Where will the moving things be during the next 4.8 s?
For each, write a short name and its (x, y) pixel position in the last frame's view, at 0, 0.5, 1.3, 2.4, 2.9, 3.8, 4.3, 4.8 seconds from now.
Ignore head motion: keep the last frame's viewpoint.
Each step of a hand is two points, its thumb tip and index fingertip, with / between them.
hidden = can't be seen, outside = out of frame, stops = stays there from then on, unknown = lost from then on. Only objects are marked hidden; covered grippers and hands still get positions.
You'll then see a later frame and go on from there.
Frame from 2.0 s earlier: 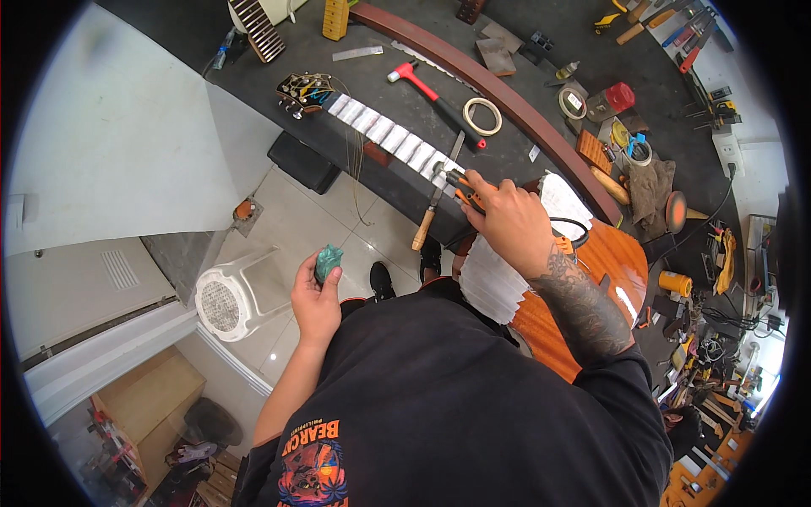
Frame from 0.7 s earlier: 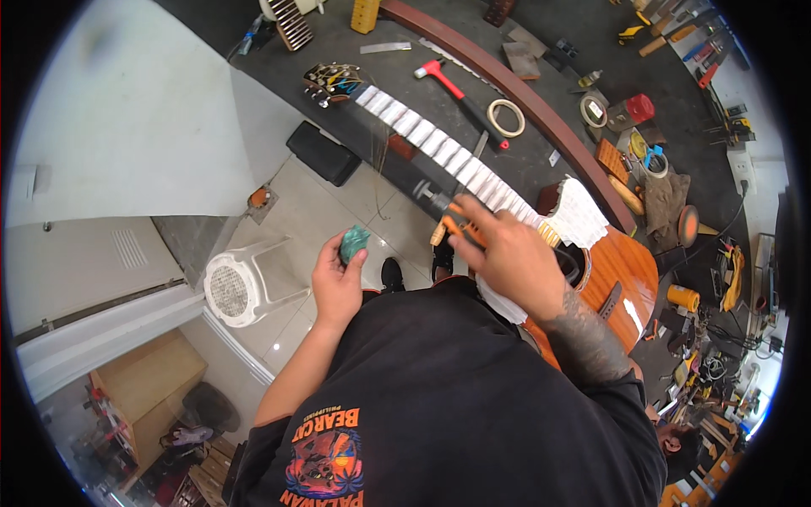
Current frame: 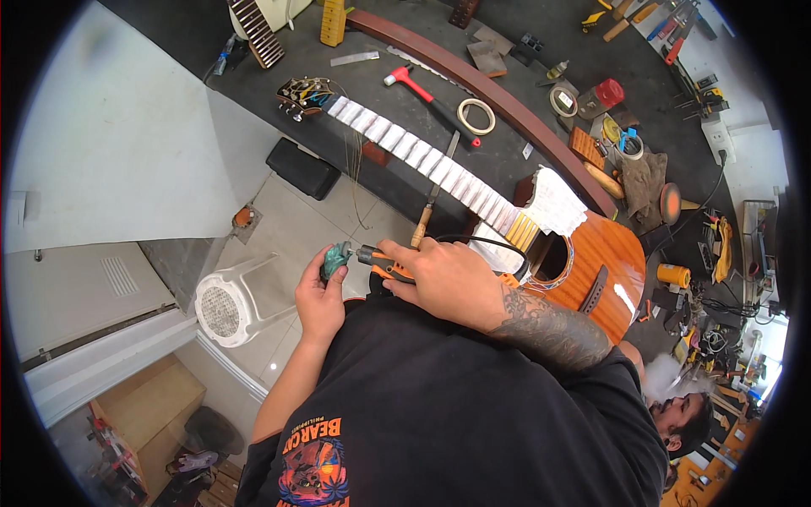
orange and black rotary tool: (394, 266) (483, 205) (477, 206) (489, 191) (492, 192) (405, 269) (486, 215) (483, 217)
right hand: (390, 284)/(389, 244) (479, 217)/(484, 185) (472, 218)/(477, 188) (481, 202)/(485, 170) (481, 206)/(488, 171) (401, 286)/(399, 248) (479, 231)/(486, 198) (479, 233)/(485, 202)

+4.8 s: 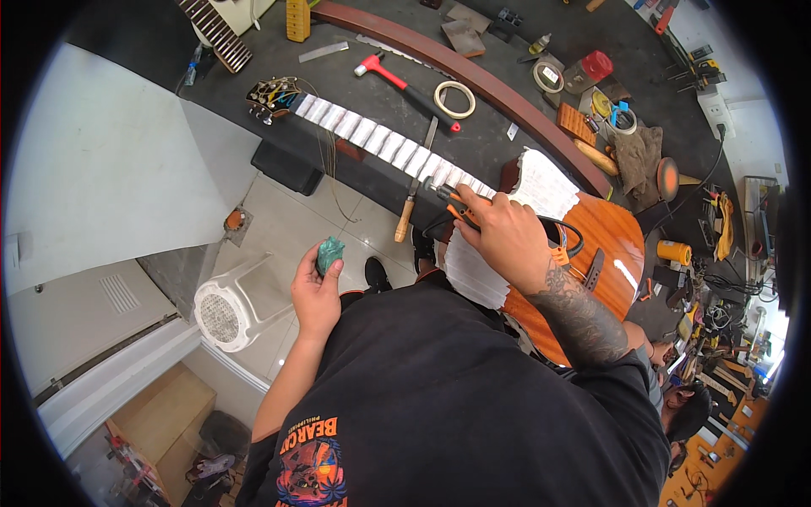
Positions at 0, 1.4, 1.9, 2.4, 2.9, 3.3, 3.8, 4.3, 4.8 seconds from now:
orange and black rotary tool: (466, 208) (485, 185) (417, 251) (375, 275) (413, 259) (483, 211) (474, 216) (479, 207) (484, 198)
green polishing compound block: (329, 253) (327, 251) (335, 249) (320, 256) (322, 267) (341, 274) (349, 283) stops
left hand: (338, 259)/(325, 240) (336, 256)/(322, 238) (344, 256)/(329, 236) (328, 264)/(317, 241) (330, 274)/(320, 251) (349, 280)/(334, 263) (359, 289)/(341, 273) stops
right hand: (463, 225)/(467, 191) (477, 198)/(483, 164) (415, 271)/(415, 230) (369, 295)/(373, 254) (406, 281)/(417, 242) (479, 225)/(485, 191) (471, 230)/(473, 195) (476, 223)/(482, 190) (480, 211)/(485, 177)

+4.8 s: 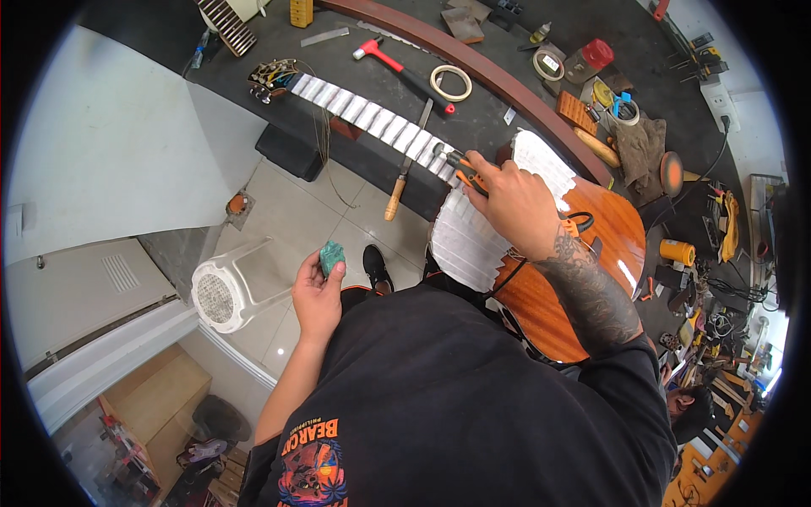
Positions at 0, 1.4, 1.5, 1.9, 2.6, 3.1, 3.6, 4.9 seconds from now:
orange and black rotary tool: (474, 176) (403, 258) (401, 259) (401, 262) (471, 198) (472, 199) (479, 189) (445, 217)
left hand: (340, 263)/(326, 248) (352, 259)/(339, 239) (352, 259)/(340, 239) (351, 262)/(338, 240) (353, 260)/(340, 241) (351, 260)/(338, 241) (351, 261)/(337, 242) (355, 257)/(342, 238)
right hand: (470, 190)/(476, 155) (403, 275)/(403, 237) (400, 277)/(401, 239) (400, 281)/(397, 241) (470, 215)/(474, 178) (470, 215)/(475, 180) (476, 204)/(480, 169) (446, 238)/(449, 199)

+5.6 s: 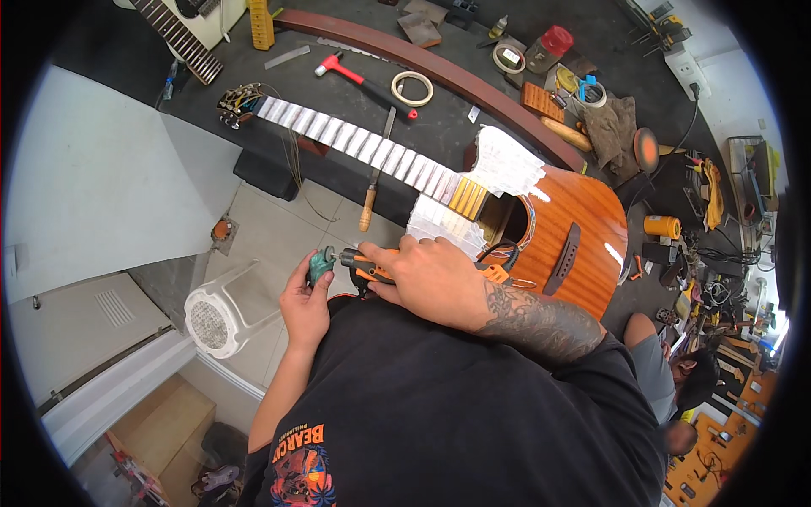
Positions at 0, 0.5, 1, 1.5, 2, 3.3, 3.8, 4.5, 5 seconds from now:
orange and black rotary tool: (375, 267) (455, 203) (448, 210) (455, 198) (459, 187) (377, 266) (458, 208) (460, 211) (464, 201)
right hand: (376, 288)/(370, 247) (455, 219)/(456, 183) (449, 225)/(449, 188) (455, 215)/(455, 178) (459, 202)/(461, 168) (378, 284)/(377, 245) (455, 224)/(456, 188) (461, 226)/(460, 192) (465, 216)/(465, 181)

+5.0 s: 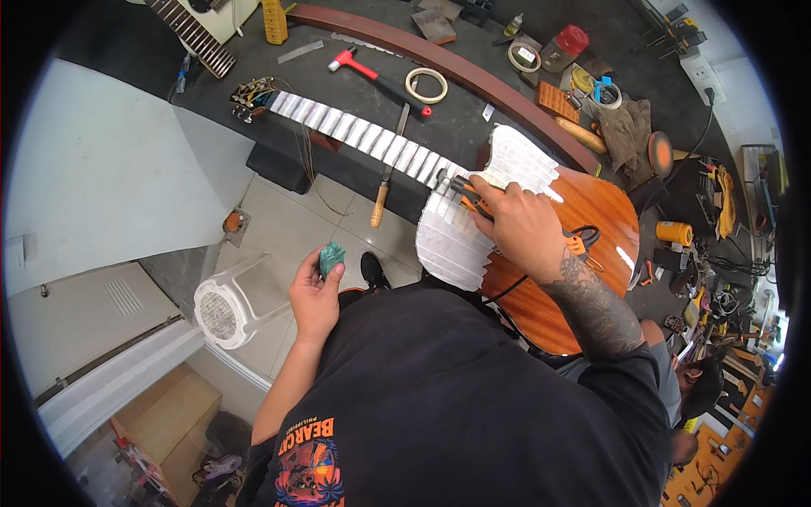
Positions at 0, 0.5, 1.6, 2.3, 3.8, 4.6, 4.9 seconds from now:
orange and black rotary tool: (476, 200) (485, 186) (396, 265) (486, 210) (493, 190) (399, 263) (396, 266)
right hand: (478, 215)/(478, 180) (483, 201)/(487, 167) (396, 285)/(395, 249) (485, 225)/(486, 190) (492, 203)/(494, 169) (399, 281)/(397, 240) (395, 287)/(392, 247)

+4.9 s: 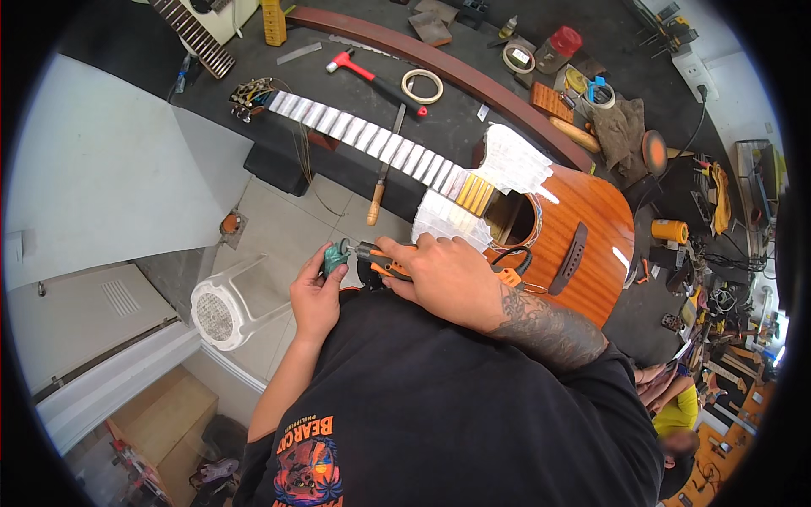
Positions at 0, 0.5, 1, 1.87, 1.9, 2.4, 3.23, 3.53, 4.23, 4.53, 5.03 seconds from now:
orange and black rotary tool: (392, 262) (479, 210) (481, 218) (492, 198) (492, 199) (491, 190) (366, 273) (442, 244) (489, 220) (488, 217) (496, 204)
green polishing compound block: (335, 259) (333, 259) (338, 258) (335, 260) (335, 260) (334, 259) (320, 255) (326, 262) (350, 286) stops
left hand: (343, 266)/(330, 243) (344, 265)/(331, 244) (347, 264)/(334, 244) (343, 267)/(330, 247) (343, 267)/(330, 247) (345, 266)/(331, 246) (325, 265)/(320, 241) (333, 271)/(325, 249) (360, 292)/(346, 271) stops
right hand: (390, 283)/(387, 243) (476, 226)/(480, 195) (482, 234)/(484, 201) (492, 213)/(495, 181) (492, 212)/(495, 180) (488, 208)/(492, 173) (360, 292)/(363, 251) (434, 264)/(442, 229) (487, 235)/(489, 202) (489, 231)/(489, 198) (497, 220)/(500, 190)

